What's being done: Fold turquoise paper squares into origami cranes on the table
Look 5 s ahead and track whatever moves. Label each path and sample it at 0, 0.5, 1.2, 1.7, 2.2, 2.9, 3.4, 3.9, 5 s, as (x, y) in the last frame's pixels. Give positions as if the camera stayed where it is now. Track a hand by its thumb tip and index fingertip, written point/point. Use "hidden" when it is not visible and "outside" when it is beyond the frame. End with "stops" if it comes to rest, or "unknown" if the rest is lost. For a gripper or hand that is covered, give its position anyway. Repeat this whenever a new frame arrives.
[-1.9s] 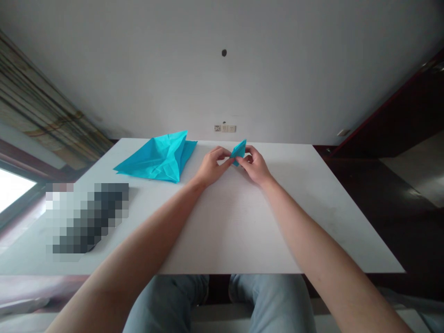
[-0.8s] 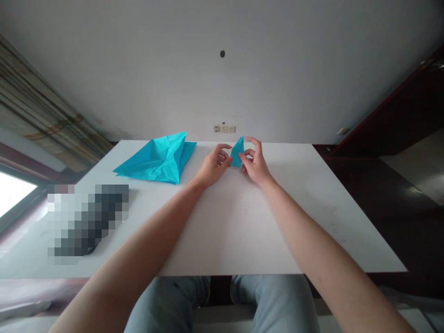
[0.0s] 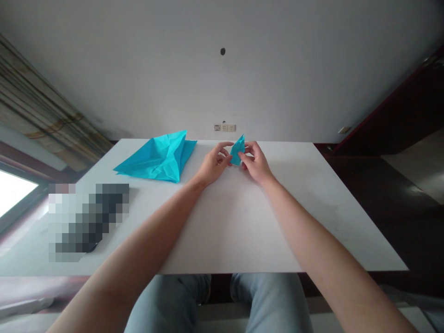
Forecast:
left hand: (230, 158)/(233, 145) (226, 149)/(233, 150) (235, 163)/(234, 152) (231, 159)/(232, 150) (230, 158)/(231, 155) (231, 158)/(230, 155) (235, 162)/(234, 152) (234, 158)/(232, 157) (238, 158)/(234, 155)
right hand: (236, 151)/(241, 150) (234, 153)/(234, 160) (236, 153)/(250, 139) (240, 149)/(248, 145) (238, 153)/(248, 148) (235, 156)/(239, 153) (239, 149)/(240, 152) (242, 146)/(248, 150) (243, 146)/(250, 149)

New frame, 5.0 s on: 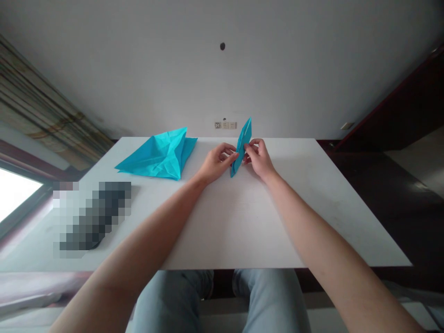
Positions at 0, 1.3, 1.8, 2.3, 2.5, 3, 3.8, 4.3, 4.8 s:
turquoise origami paper: (242, 146) (238, 152) (238, 154) (240, 151) (243, 149) (249, 146) (242, 151) (238, 158) (238, 156)
right hand: (244, 142)/(251, 145) (237, 149)/(244, 153) (239, 147)/(245, 143) (240, 145)/(251, 142) (243, 143)/(252, 143) (250, 140)/(258, 141) (239, 147)/(247, 145) (241, 150)/(245, 149) (242, 148)/(246, 149)

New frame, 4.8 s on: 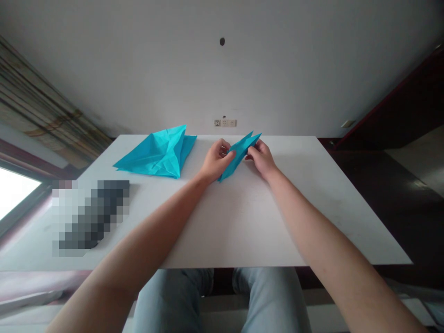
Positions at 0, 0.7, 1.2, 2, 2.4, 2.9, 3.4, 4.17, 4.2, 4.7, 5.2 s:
turquoise origami paper: (238, 154) (237, 147) (235, 148) (237, 150) (237, 154) (235, 152) (238, 141) (234, 148) stops
left hand: (235, 152)/(229, 152) (232, 145)/(224, 148) (229, 145)/(224, 147) (239, 157)/(232, 143) (236, 150)/(230, 148) (234, 140)/(226, 147) (235, 147)/(231, 143) (227, 144)/(226, 132) (228, 144)/(227, 132) (235, 148)/(233, 136) (231, 152)/(236, 142)

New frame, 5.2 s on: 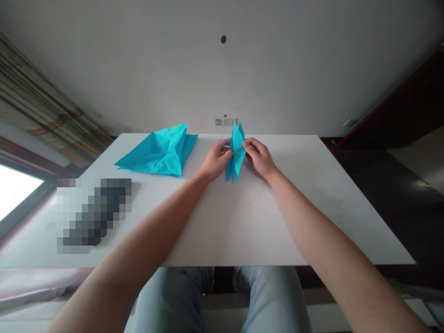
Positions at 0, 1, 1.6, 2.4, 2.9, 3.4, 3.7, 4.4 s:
turquoise origami paper: (237, 150) (228, 138) (226, 136) (232, 146) (231, 141) (224, 135) (244, 130) (237, 132)
left hand: (232, 151)/(237, 141) (212, 132)/(210, 135) (227, 136)/(220, 137) (231, 140)/(226, 141) (223, 133)/(218, 138) (212, 127)/(219, 135) (241, 147)/(238, 137) (231, 138)/(227, 139)
right hand: (242, 142)/(242, 150) (247, 139)/(242, 142) (236, 148)/(240, 139) (237, 150)/(251, 131) (243, 142)/(251, 134) (241, 145)/(243, 143) (241, 143)/(246, 142) (242, 139)/(243, 148)

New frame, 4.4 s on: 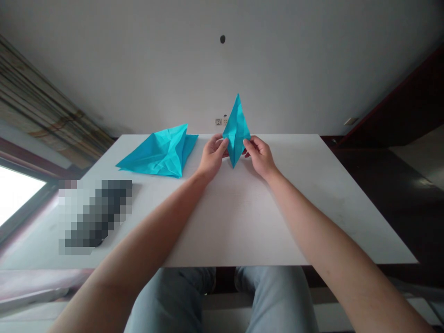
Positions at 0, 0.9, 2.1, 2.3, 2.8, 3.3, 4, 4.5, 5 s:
turquoise origami paper: (237, 132) (243, 134) (244, 134) (244, 137) (236, 140) (236, 131) (229, 133) (164, 116) (158, 152)
left hand: (231, 138)/(227, 139) (238, 147)/(233, 142) (235, 144)/(228, 145) (230, 144)/(224, 145) (230, 142)/(226, 143) (223, 132)/(221, 137) (201, 128)/(203, 135) (109, 91)/(128, 101) (131, 154)/(98, 140)
right hand: (242, 139)/(243, 147) (241, 146)/(242, 147) (245, 139)/(250, 139) (252, 136)/(253, 142) (240, 143)/(244, 144) (240, 142)/(241, 139) (255, 132)/(250, 137) (256, 130)/(251, 144) (251, 133)/(247, 145)

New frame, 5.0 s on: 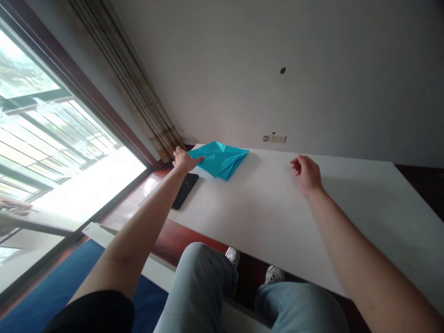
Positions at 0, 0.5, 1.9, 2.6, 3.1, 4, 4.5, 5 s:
turquoise origami paper: (218, 158) (219, 161) (284, 191) (280, 193) (282, 191) (283, 169) (288, 166) (288, 181)
left hand: (203, 157)/(189, 147) (237, 164)/(226, 153) (295, 195)/(295, 184) (269, 177)/(258, 163) (271, 176)/(253, 165) (268, 159)/(263, 157) (264, 159)/(265, 156) (272, 162)/(267, 164)
right hand: (297, 153)/(292, 163) (293, 154)/(288, 164) (337, 142)/(323, 153) (280, 176)/(283, 166) (304, 170)/(312, 165) (304, 170)/(302, 169) (314, 167)/(314, 164) (308, 170)/(312, 168)

